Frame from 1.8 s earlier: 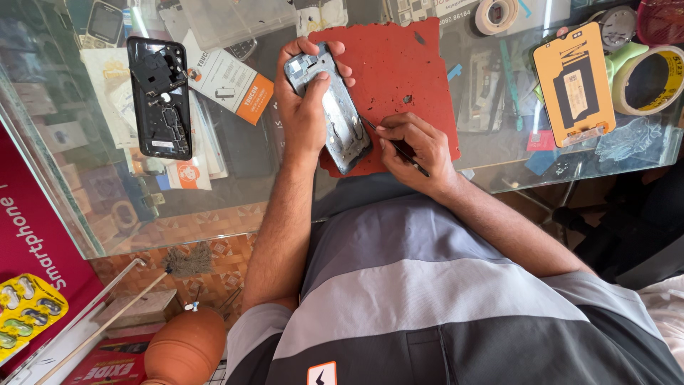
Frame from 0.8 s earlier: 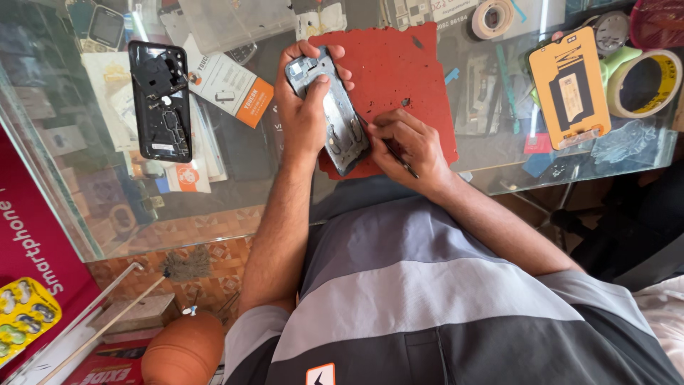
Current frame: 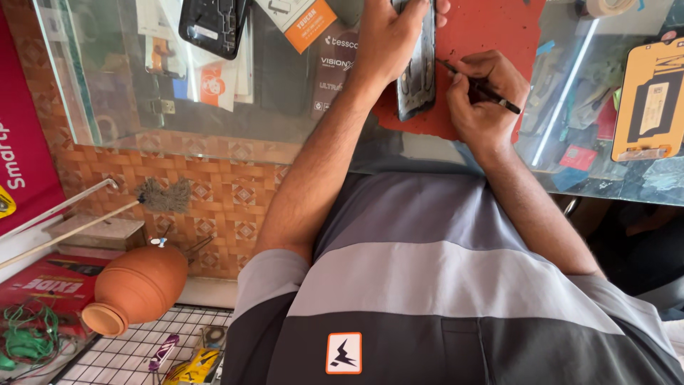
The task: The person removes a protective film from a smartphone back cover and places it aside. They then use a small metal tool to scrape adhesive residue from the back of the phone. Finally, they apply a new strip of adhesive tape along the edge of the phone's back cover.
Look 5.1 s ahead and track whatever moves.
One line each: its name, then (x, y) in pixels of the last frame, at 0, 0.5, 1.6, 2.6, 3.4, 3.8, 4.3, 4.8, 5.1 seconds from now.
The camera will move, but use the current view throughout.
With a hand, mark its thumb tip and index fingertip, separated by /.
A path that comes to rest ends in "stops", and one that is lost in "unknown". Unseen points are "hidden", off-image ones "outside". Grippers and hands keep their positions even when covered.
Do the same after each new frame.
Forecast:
gray smartphone frame: (415, 45) (427, 34) (421, 18) (420, 26) (421, 29) (420, 32) (418, 27) (419, 26) (422, 23)
metal tweezers: (479, 87) (475, 78) (471, 80) (476, 45) (479, 19) (477, 37) (477, 109) (479, 113) (484, 115)
left hand: outside/(439, 1) outside outside outside outside outside outside outside outside
right hand: (462, 73)/(463, 72) (465, 66)/(468, 57) (466, 68)/(471, 68) (464, 26)/(476, 29) (466, 10)/(480, 16) (466, 12)/(478, 17) (467, 94)/(476, 95) (469, 97)/(478, 100) (473, 97)/(481, 100)

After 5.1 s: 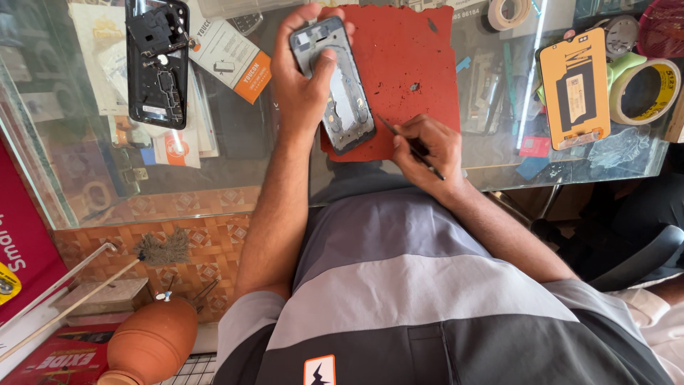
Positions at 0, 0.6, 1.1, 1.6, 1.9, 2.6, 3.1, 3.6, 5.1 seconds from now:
gray smartphone frame: (332, 84) (330, 86) (329, 85) (330, 85) (329, 86) (328, 87) (327, 88) (333, 87) (352, 80)
metal tweezers: (411, 149) (412, 152) (408, 150) (405, 151) (403, 154) (401, 149) (401, 148) (420, 131) (411, 146)
left hand: (330, 48)/(315, 10) (366, 122)/(352, 70) (372, 143)/(368, 105) (372, 141)/(367, 109) (373, 141)/(367, 109) (373, 140)/(371, 101) (372, 138)/(372, 100) (359, 127)/(334, 80) (360, 92)/(318, 37)
right hand: (398, 134)/(405, 137) (399, 141)/(405, 138) (396, 141)/(404, 141) (393, 143)/(399, 140) (391, 145)/(397, 141) (389, 139)/(396, 137) (389, 137)/(396, 136) (408, 123)/(399, 111) (400, 138)/(403, 133)

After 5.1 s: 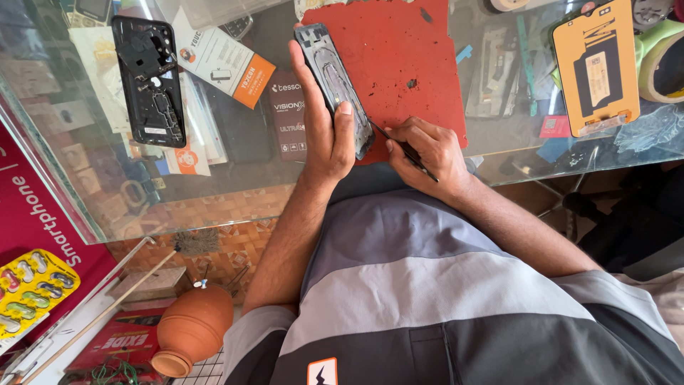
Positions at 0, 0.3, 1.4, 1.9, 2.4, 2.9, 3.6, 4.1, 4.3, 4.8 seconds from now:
metal tweezers: (404, 151) (404, 152) (394, 142) (375, 88) (373, 79) (406, 147) (408, 147) (452, 88) (449, 72) (449, 72)
left hand: (344, 104)/(295, 55) (346, 106)/(295, 55) (344, 106)/(294, 56) (345, 113)/(292, 53) (343, 116)/(290, 52) (342, 113)/(290, 55) (343, 113)/(284, 54) (344, 103)/(281, 45) (335, 86)/(289, 39) (325, 81)/(289, 59)
right hand: (392, 143)/(395, 139) (392, 145)/(393, 139) (379, 128)/(385, 126) (359, 79)/(367, 77) (355, 66)/(364, 66) (391, 141)/(397, 139) (393, 138)/(399, 136) (445, 88)/(444, 73) (498, 46)/(505, 6) (536, 3)/outside

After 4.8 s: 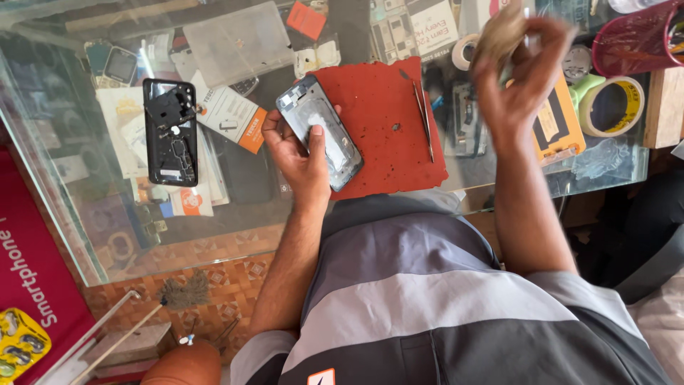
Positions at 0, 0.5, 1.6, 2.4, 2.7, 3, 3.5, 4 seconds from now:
gray smartphone frame: (320, 133) (314, 126) (328, 128) (327, 122) (328, 121) stops
small grimy nozzle bottle: (500, 37) (410, 160) hidden outside stops
left hand: (319, 124)/(287, 106) (316, 122)/(279, 113) (331, 106)/(301, 71) (331, 113)/(303, 71) (328, 111)/(304, 70) (329, 109)/(306, 69) stops
right hand: (488, 62)/(534, 20) (409, 172)/(408, 138) unknown

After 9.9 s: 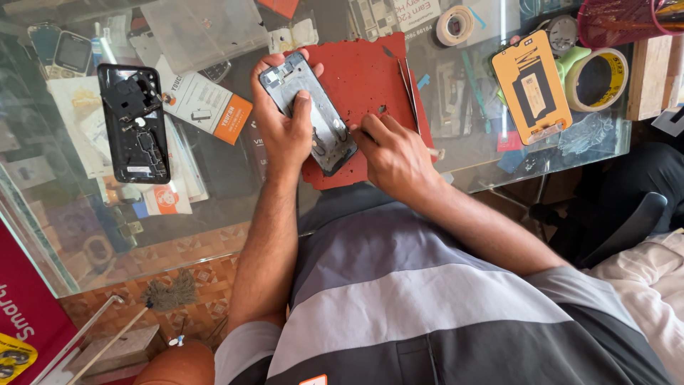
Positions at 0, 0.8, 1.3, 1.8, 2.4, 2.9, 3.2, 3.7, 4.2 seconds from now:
gray smartphone frame: (307, 113) (310, 113) (307, 112) (308, 116) (303, 137) (302, 133) (298, 129) (305, 132) (310, 138)
blue-handled craft knife: (397, 141) (393, 138) (405, 159) (426, 124) (387, 155) (395, 142) (389, 149) (386, 138) (395, 152)
left hand: (303, 94)/(282, 56) (305, 93)/(284, 55) (303, 94)/(283, 56) (299, 100)/(271, 63) (305, 126)/(268, 128) (302, 122)/(262, 119) (299, 119)/(256, 112) (308, 124)/(267, 112) (311, 129)/(267, 113)
right hand: (360, 138)/(349, 125) (364, 135)/(350, 121) (373, 152)/(360, 144) (410, 138)/(397, 125) (365, 142)/(362, 128) (367, 130)/(362, 119) (365, 134)/(356, 118) (363, 126)/(356, 114) (371, 136)/(373, 130)

